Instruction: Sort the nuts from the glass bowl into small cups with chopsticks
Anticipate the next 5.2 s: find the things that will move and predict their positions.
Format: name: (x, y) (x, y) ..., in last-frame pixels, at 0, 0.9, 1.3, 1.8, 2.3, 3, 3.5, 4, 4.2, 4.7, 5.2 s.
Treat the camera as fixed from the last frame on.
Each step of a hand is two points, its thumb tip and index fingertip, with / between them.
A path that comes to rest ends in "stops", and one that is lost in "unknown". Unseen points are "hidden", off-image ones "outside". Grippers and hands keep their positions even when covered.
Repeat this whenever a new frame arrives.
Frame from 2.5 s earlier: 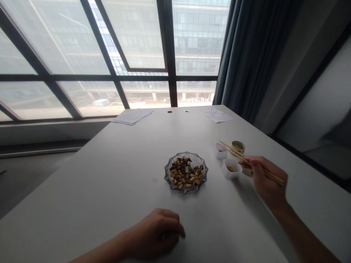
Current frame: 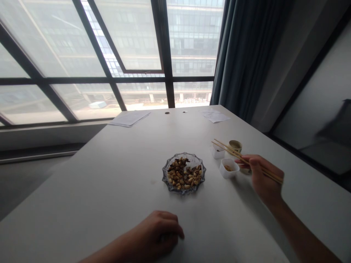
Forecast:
pair of wooden chopsticks: (247, 161) (214, 177) (217, 177) (214, 176) (222, 176) (274, 157) (251, 160) (217, 177) (217, 177) (220, 176) (216, 179)
right hand: (249, 159)/(243, 159) (216, 175)/(210, 180) (221, 173)/(214, 179) (215, 173)/(212, 182) (228, 167)/(219, 175) (291, 145)/(273, 155) (259, 153)/(249, 157) (216, 173)/(211, 179) (216, 173)/(211, 180) (220, 170)/(214, 177) (213, 176)/(209, 183)

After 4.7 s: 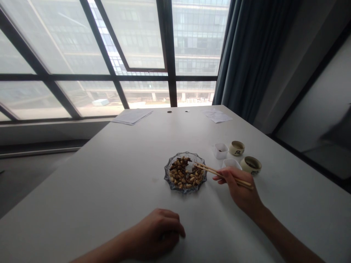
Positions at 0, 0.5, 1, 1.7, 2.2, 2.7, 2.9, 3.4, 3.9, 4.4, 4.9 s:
pair of wooden chopsticks: (223, 176) (218, 179) (214, 176) (230, 170) (254, 159) (225, 175) (218, 177) (221, 175) (221, 176) (255, 160) (247, 162)
right hand: (223, 171)/(216, 177) (215, 176)/(211, 183) (214, 173)/(210, 180) (240, 160)/(228, 168) (262, 152)/(251, 156) (230, 168)/(220, 173) (220, 170)/(213, 176) (224, 168)/(218, 173) (225, 168)/(218, 176) (266, 152)/(253, 158) (254, 156)/(245, 159)

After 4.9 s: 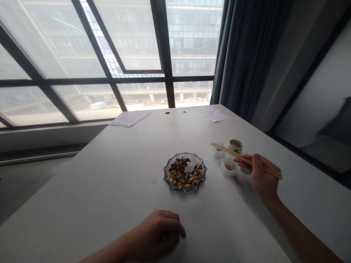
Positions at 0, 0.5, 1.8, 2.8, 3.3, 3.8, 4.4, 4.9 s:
pair of wooden chopsticks: (245, 160) (214, 172) (250, 159) (210, 175) (220, 169) (273, 162) (234, 169) (212, 173)
pale nut: hidden hidden hidden hidden (191, 155) (232, 157) hidden hidden
right hand: (252, 153)/(243, 157) (214, 171)/(210, 175) (252, 152)/(246, 156) (208, 179)/(203, 178) (222, 171)/(216, 170) (298, 158)/(287, 159) (236, 167)/(230, 169) (210, 175)/(206, 177)

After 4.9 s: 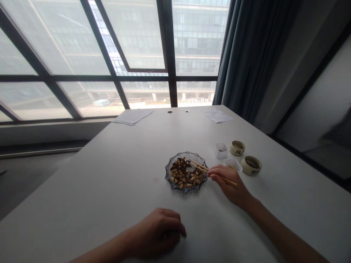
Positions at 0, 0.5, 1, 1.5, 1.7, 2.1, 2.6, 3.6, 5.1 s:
pair of wooden chopsticks: (213, 173) (215, 176) (214, 176) (233, 167) (249, 160) (252, 161) (219, 177) (253, 161) (218, 175)
dark brown nut: hidden hidden hidden (203, 143) (217, 138) hidden hidden hidden hidden
left hand: (177, 238)/(187, 242) (178, 238)/(186, 242) (179, 239)/(186, 242) (179, 240)/(186, 242) (179, 239)/(186, 242) (178, 240)/(186, 242) outside/(200, 231) outside/(201, 231) outside/(201, 231)
right hand: (212, 175)/(208, 178) (213, 175)/(209, 180) (214, 174)/(209, 179) (238, 165)/(229, 164) (254, 158)/(244, 157) (255, 156)/(246, 158) (221, 174)/(215, 178) (258, 155)/(247, 157) (219, 170)/(213, 173)

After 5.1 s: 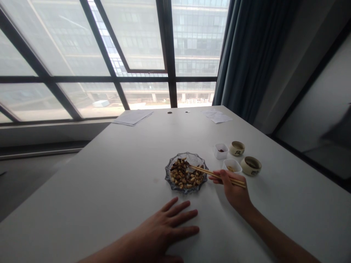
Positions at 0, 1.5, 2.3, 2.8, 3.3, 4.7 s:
pair of wooden chopsticks: (218, 176) (215, 175) (239, 165) (241, 165) (214, 178) (216, 178)
right hand: (219, 171)/(213, 174) (213, 173)/(209, 177) (240, 162)/(233, 162) (242, 163)/(236, 163) (216, 176)/(210, 179) (219, 172)/(212, 180)

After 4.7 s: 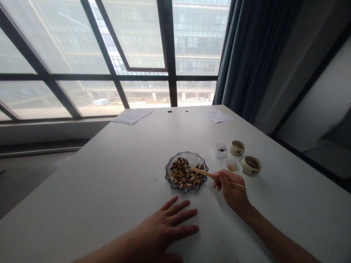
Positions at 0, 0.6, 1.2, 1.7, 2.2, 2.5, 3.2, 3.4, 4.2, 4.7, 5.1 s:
pair of wooden chopsticks: (216, 178) (252, 160) (215, 173) (213, 174) (252, 162) (285, 165) (251, 168) (233, 171) (238, 171) (290, 173) (277, 167)
pale nut: hidden hidden hidden hidden (210, 142) (232, 159) hidden hidden hidden hidden hidden
pale nut: hidden hidden hidden hidden hidden hidden hidden hidden (198, 167) (235, 161) hidden
right hand: (220, 171)/(212, 180) (260, 154)/(249, 158) (216, 175)/(211, 174) (212, 176)/(207, 176) (255, 161)/(248, 160) (290, 156)/(283, 160) (256, 161)/(246, 164) (234, 163)/(227, 169) (235, 162)/(229, 168) (290, 162)/(281, 166) (278, 156)/(267, 161)

